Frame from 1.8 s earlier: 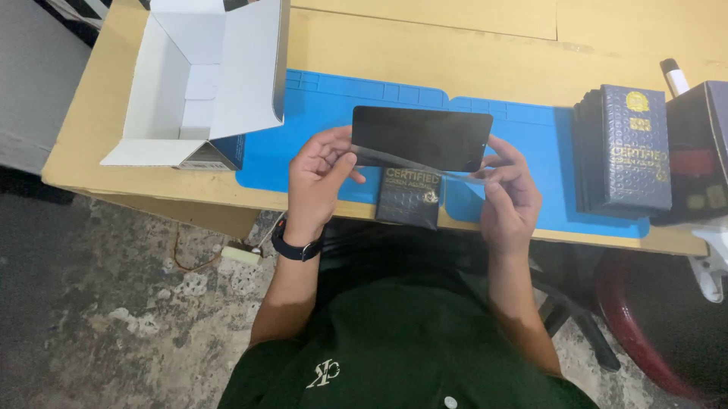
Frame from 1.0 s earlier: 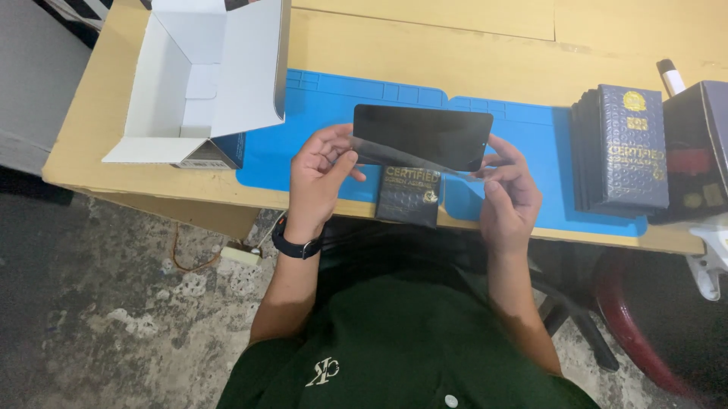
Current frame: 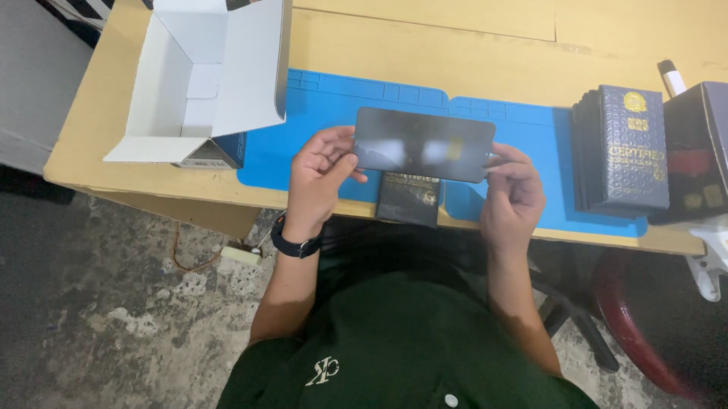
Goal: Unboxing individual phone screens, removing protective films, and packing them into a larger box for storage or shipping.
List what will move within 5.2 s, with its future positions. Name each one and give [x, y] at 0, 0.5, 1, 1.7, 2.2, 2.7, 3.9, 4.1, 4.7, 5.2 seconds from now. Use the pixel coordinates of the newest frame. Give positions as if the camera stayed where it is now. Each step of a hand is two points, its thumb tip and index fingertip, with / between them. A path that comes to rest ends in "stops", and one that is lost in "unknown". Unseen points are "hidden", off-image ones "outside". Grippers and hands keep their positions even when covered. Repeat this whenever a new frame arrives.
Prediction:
phone screen with orange flex cable: [424, 144] [424, 150] [416, 170] [417, 180] [419, 183] [425, 181] [423, 182] [421, 178] [420, 173] [415, 152]
clear protective film: [424, 149] [424, 153] [417, 180] [417, 186] [424, 169] [428, 168] [438, 182] [436, 177] [434, 173] hidden
left hand: [352, 155]/[351, 129] [352, 156]/[349, 131] [355, 183]/[376, 154] [344, 158]/[354, 170] [349, 158]/[361, 168] [357, 159]/[376, 166] [362, 159]/[370, 178] [359, 156]/[371, 170] [355, 156]/[371, 164] [353, 148]/[375, 147]
right hand: [496, 168]/[496, 176] [493, 172]/[490, 179] [487, 183]/[486, 187] [493, 176]/[488, 182] [498, 171]/[494, 175] [505, 172]/[503, 176] [520, 187]/[515, 195] [516, 188]/[511, 196] [512, 186]/[508, 195] [517, 186]/[512, 189]

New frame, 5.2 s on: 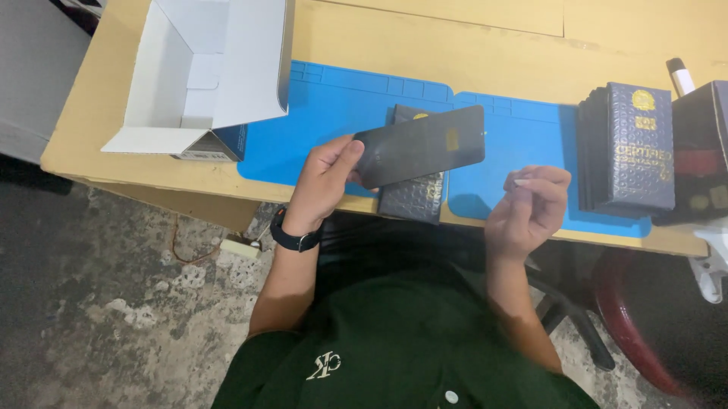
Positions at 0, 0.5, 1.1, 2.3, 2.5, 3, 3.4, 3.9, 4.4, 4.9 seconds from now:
phone screen with orange flex cable: [420, 148] [420, 142] [410, 132] [432, 107] [429, 106] [432, 109] [443, 121] [444, 117] [449, 116] [442, 128]
left hand: [357, 143]/[379, 142] [356, 144]/[376, 149] [344, 138]/[365, 122] [407, 169]/[411, 135] [404, 167]/[409, 133] [403, 169]/[408, 136] [394, 153]/[408, 150] [404, 169]/[418, 144] [379, 150]/[413, 137] [406, 176]/[419, 155]
right hand: [523, 184]/[517, 187] [373, 219]/[368, 150] [491, 164]/[503, 118] [427, 168]/[427, 151] [418, 166]/[426, 143] [420, 175]/[426, 147] [424, 179]/[427, 165] [431, 177]/[431, 166] [435, 175]/[435, 166] [450, 177]/[449, 163]

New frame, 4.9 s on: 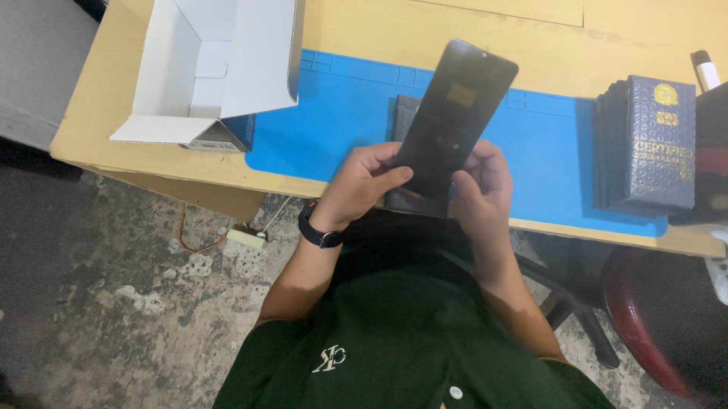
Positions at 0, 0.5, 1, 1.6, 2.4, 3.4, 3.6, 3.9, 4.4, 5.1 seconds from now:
phone screen with orange flex cable: [454, 120] [454, 163] [455, 168] [460, 177] [457, 176] [458, 137] [462, 123] [467, 132] [467, 123] [405, 101]
left hand: [415, 169]/[430, 148] [415, 183]/[430, 176] [416, 180]/[431, 176] [423, 193]/[436, 178] [421, 192]/[435, 177] [415, 171]/[431, 154] [417, 167]/[430, 146] [423, 173]/[435, 149] [452, 180]/[466, 125] [370, 147]/[383, 101]
right hand: [461, 171]/[460, 157] [511, 149]/[503, 136] [545, 155]/[511, 127] [507, 149]/[504, 167] [520, 149]/[505, 126] [501, 153]/[489, 115] [451, 169]/[438, 152] [455, 171]/[442, 161] [460, 168]/[454, 127] [420, 188]/[427, 138]

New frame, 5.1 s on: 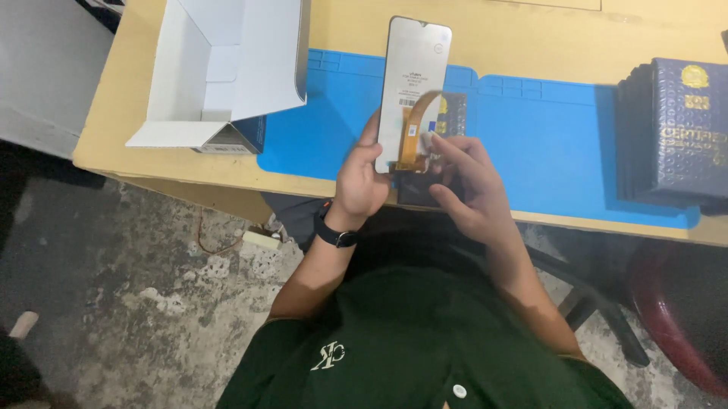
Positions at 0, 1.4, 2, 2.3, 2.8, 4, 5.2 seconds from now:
phone screen with orange flex cable: [413, 97] [401, 103] [399, 105] [398, 106] [391, 103] [438, 118] [441, 118]
small blue tape tab: [432, 126] [427, 122] [426, 122] [425, 122] [420, 116] [452, 146] [454, 148]
left hand: [379, 145]/[391, 98] [393, 182]/[387, 94] [390, 183]/[390, 93] [393, 186]/[387, 93] [396, 177]/[376, 91] [441, 197]/[427, 113] [448, 219]/[430, 121]
right hand: [431, 185]/[437, 134] [431, 208]/[415, 183] [428, 214]/[410, 185] [425, 217]/[406, 188] [428, 219]/[408, 194] [440, 205]/[445, 174] [452, 212]/[443, 196]

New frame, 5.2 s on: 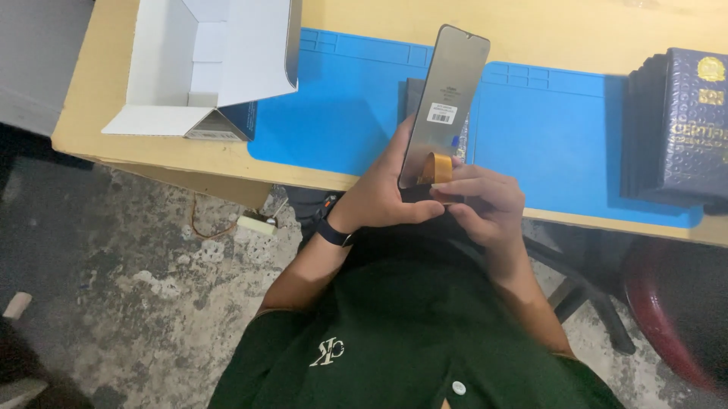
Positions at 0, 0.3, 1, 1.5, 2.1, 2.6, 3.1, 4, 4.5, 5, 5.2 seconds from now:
phone screen with orange flex cable: [444, 108] [444, 109] [430, 100] [430, 100] [456, 124] [463, 135] [461, 141] [470, 134] [461, 123] [445, 106] [445, 106]
small blue tape tab: [456, 141] [456, 142] [450, 136] [448, 135] [458, 156] [467, 173] [463, 183] [457, 189] [466, 175] [456, 158] [451, 150]
left hand: [447, 216]/[432, 111] [447, 212]/[432, 106] [416, 172]/[409, 100] [426, 176]/[410, 97] [432, 202]/[440, 121] [435, 203]/[449, 128] [438, 193]/[458, 131] [444, 187]/[460, 139] [440, 177]/[448, 131] [432, 158]/[434, 111] [430, 155]/[435, 111]
right hand: [451, 208]/[442, 191] [445, 202]/[448, 173] [460, 191]/[460, 161] [466, 185]/[464, 161] [467, 161]/[470, 151] [460, 171]/[470, 165] [458, 188]/[454, 175] [448, 175]/[450, 152] [473, 161]/[528, 130] [425, 203]/[426, 162] [418, 201]/[418, 157]

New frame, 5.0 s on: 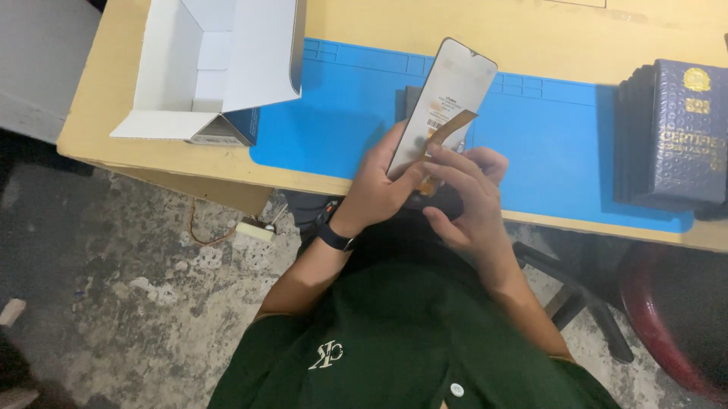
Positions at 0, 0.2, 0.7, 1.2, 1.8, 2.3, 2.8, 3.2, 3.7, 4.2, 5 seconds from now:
phone screen with orange flex cable: [442, 114] [443, 114] [419, 103] [432, 111] [414, 102] [416, 104] [414, 104] [416, 109] [433, 116] [432, 131] [455, 155]
small blue tape tab: [454, 163] [449, 156] [437, 137] [436, 136] [435, 135] [439, 136] [447, 129] [454, 130] [457, 141] [457, 166] [456, 204]
left hand: [430, 164]/[432, 119] [428, 161]/[434, 118] [409, 150]/[406, 103] [421, 159]/[419, 113] [413, 153]/[404, 104] [410, 166]/[399, 105] [428, 170]/[406, 106] [429, 178]/[404, 110] [436, 186]/[416, 95] [436, 189]/[419, 96] [437, 214]/[433, 123]
right hand: [423, 207]/[425, 167] [418, 205]/[417, 162] [424, 198]/[432, 157] [422, 199]/[435, 150] [427, 195]/[435, 152] [431, 194]/[435, 150] [411, 196]/[454, 127] [414, 193]/[466, 127] [451, 198]/[456, 175] [445, 212]/[435, 218] [505, 133]/[491, 130]

